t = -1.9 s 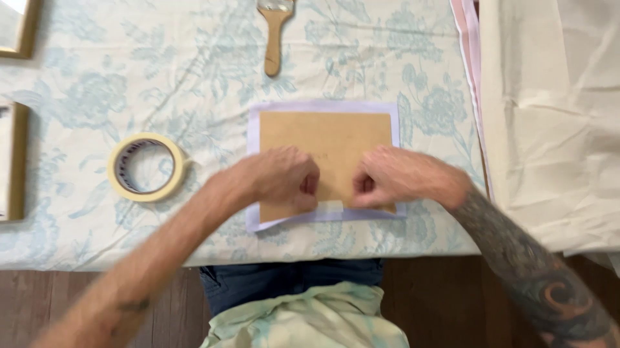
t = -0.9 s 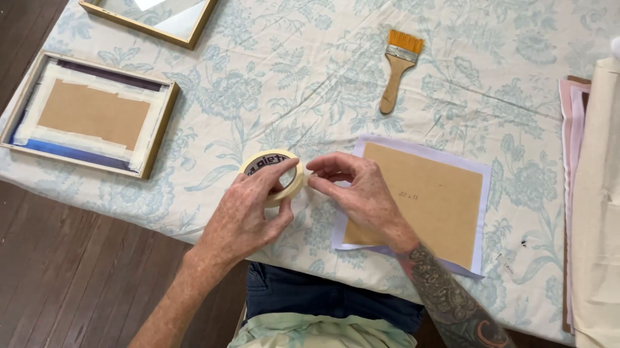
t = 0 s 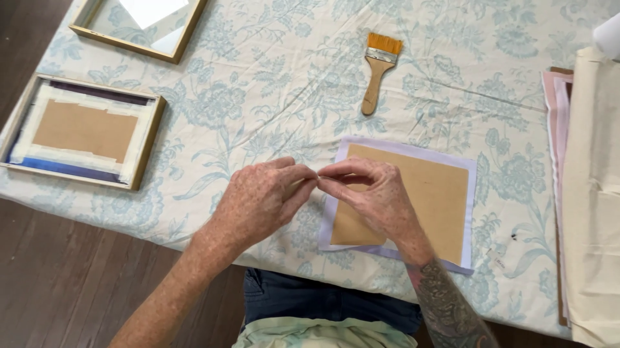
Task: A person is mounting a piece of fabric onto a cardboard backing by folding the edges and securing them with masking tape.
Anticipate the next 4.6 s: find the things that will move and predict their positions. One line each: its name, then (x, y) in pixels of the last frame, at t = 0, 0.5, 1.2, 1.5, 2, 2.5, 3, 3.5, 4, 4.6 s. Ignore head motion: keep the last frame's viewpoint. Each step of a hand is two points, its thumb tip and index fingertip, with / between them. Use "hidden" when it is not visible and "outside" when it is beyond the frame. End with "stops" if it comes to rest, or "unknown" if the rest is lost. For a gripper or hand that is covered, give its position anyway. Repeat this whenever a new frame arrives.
roll of masking tape: (279, 182) (282, 180) (246, 136) stops
short strip of masking tape: hidden hidden (419, 154) (435, 156) (427, 131) (406, 138) (407, 137) (409, 139) (409, 138) (407, 142)
left hand: (316, 184)/(311, 182) (308, 170)/(314, 175) (358, 155)/(365, 125) (430, 148)/(426, 156) (416, 129)/(419, 128) (397, 136)/(399, 133) (397, 135)/(398, 132) (400, 133)/(402, 130) (387, 149)/(387, 148) (386, 145)/(392, 138)
right hand: (315, 186)/(316, 170) (316, 179)/(314, 181) (431, 148)/(425, 126) (442, 152)/(426, 136) (437, 133)/(437, 123) (416, 137)/(417, 128) (420, 137)/(418, 130) (420, 139)/(420, 132) (422, 140)/(421, 134) (421, 144)/(422, 141)

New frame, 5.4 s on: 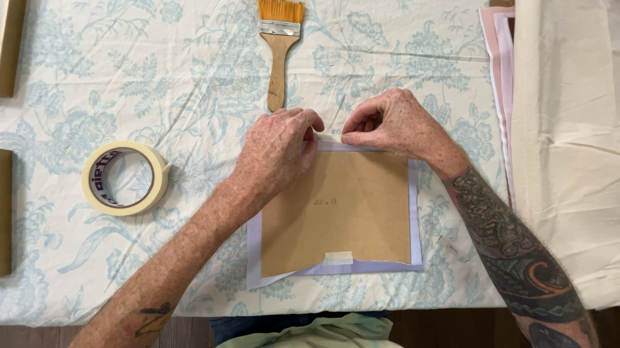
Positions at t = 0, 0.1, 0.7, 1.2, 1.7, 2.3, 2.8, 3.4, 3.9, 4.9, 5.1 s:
left hand: (310, 144)/(315, 135) (310, 143)/(316, 134) (318, 165)/(323, 159) (333, 171)/(326, 146) (332, 174)/(325, 148) (331, 174)/(325, 146) (331, 171)/(325, 146) (328, 165)/(319, 152) (319, 146)/(320, 139) (322, 152)/(325, 141) (320, 151)/(323, 140)
right hand: (345, 143)/(346, 137) (344, 143)/(345, 137) (346, 142)/(348, 136) (345, 141)/(347, 136) (356, 130)/(357, 125) (357, 140)/(362, 131) (342, 145)/(354, 129) (353, 141)/(358, 129) (339, 144)/(340, 135) (338, 154)/(335, 146) (337, 153)/(334, 148)

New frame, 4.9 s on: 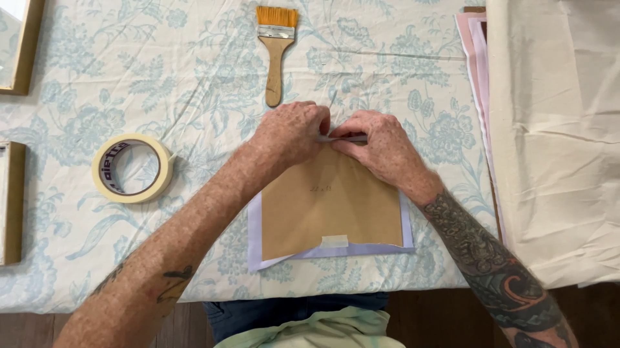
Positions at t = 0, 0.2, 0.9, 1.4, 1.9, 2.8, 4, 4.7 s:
short strip of masking tape: (329, 138) (329, 139) (327, 135) (324, 133) (327, 140) (329, 147) (331, 153) (330, 155)
left hand: (317, 144)/(320, 135) (316, 144)/(319, 134) (320, 200)/(336, 183) (326, 204)/(337, 179) (334, 201)/(337, 177) (316, 157)/(320, 154) (314, 164)/(315, 162) (313, 167)/(317, 162)
right hand: (332, 143)/(330, 136) (331, 142)/(329, 137) (330, 140)/(326, 134) (328, 137)/(326, 133) (330, 145)/(331, 140) (337, 150)/(335, 149) (344, 156)/(341, 153) (343, 158)/(342, 154)

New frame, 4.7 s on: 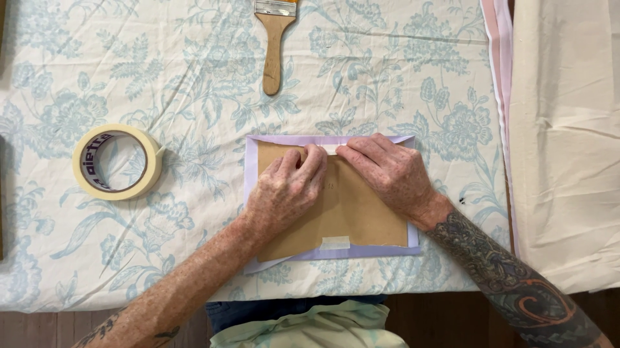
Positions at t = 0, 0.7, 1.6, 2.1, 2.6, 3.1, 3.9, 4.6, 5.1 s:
left hand: (311, 163)/(315, 157) (312, 166)/(315, 160) (311, 165)/(314, 159) (306, 172)/(312, 164) (306, 179)/(316, 160) (309, 174)/(316, 158) (314, 178)/(320, 156) (303, 190)/(302, 175) (304, 194)/(301, 185)
right hand: (344, 155)/(343, 150) (343, 155)/(343, 150) (347, 155)/(344, 151) (346, 165)/(348, 159) (347, 166)/(343, 160) (355, 168)/(348, 155) (346, 164)/(339, 154) (312, 156)/(326, 158) (308, 159)/(324, 161)

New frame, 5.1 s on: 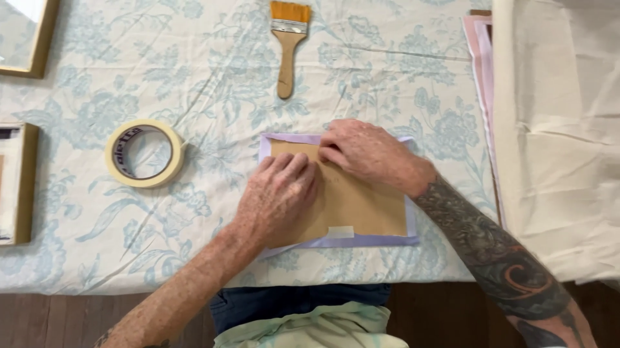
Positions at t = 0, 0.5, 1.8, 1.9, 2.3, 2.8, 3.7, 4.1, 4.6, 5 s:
roll of masking tape: (144, 153) (144, 153) (144, 153) (144, 153) (144, 153) (144, 153) (144, 153) (150, 156) (177, 213) (179, 224)
cardboard backing with lilac fabric: (336, 190) (336, 190) (338, 191) (338, 190) (345, 194) (331, 187) (319, 175) stops
wooden paintbrush with orange bristles: (289, 44) (289, 44) (289, 44) (289, 44) (289, 44) (289, 44) (299, 15) (292, 18) stops
short strip of masking tape: (338, 149) (338, 149) (337, 149) (338, 150) (374, 162) (373, 181) (360, 172) stops
left hand: (314, 184)/(312, 176) (276, 223)/(276, 205) (318, 244)/(322, 250) (321, 243)/(322, 254) (296, 216)/(298, 219) (274, 165)/(268, 173) (294, 46)/(290, 27) (182, 190)/(170, 156) (204, 236)/(199, 200) (197, 238)/(218, 182)
right hand: (318, 154)/(332, 156) (418, 171)/(410, 164) (346, 141)/(338, 138) (348, 136)/(340, 139) (383, 161)/(381, 152) (386, 193)/(390, 175) (376, 203)/(376, 185) (310, 189)/(310, 163) (217, 203)/(220, 188) (246, 196)/(246, 189)

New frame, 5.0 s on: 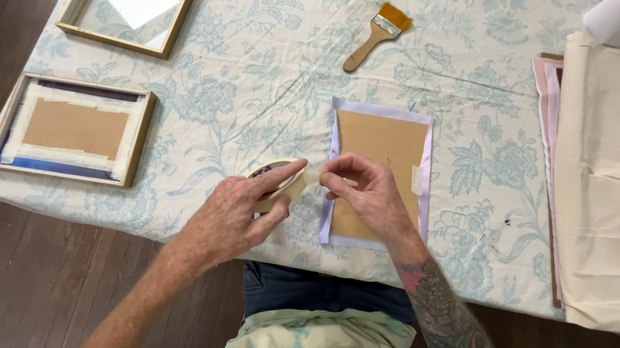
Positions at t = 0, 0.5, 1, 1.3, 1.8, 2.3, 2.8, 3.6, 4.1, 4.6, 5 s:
roll of masking tape: (275, 184) (280, 190) (280, 187) (283, 186) (286, 186) (283, 187) (221, 146) (229, 149) stops
cardboard backing with lilac fabric: (379, 174) (379, 174) (379, 174) (379, 174) (379, 174) (379, 174) (379, 174) (379, 179) (419, 140) (400, 186) (402, 193)
left hand: (285, 200)/(308, 157) (300, 195)/(305, 180) (301, 186)/(304, 187) (310, 177)/(305, 183) (310, 179)/(309, 183) (299, 184)/(305, 176) (243, 159)/(246, 137) (343, 182)/(315, 154) (342, 140)/(342, 126) (345, 176)/(344, 181) (346, 171)/(345, 176)
right hand: (322, 177)/(321, 172) (314, 196)/(332, 150) (313, 187)/(318, 169) (311, 186)/(318, 159) (313, 184)/(315, 168) (316, 178)/(317, 163) (423, 190)/(429, 168) (425, 196)/(438, 175) (469, 172)/(496, 148) (471, 189)/(471, 206) (468, 190)/(469, 206)

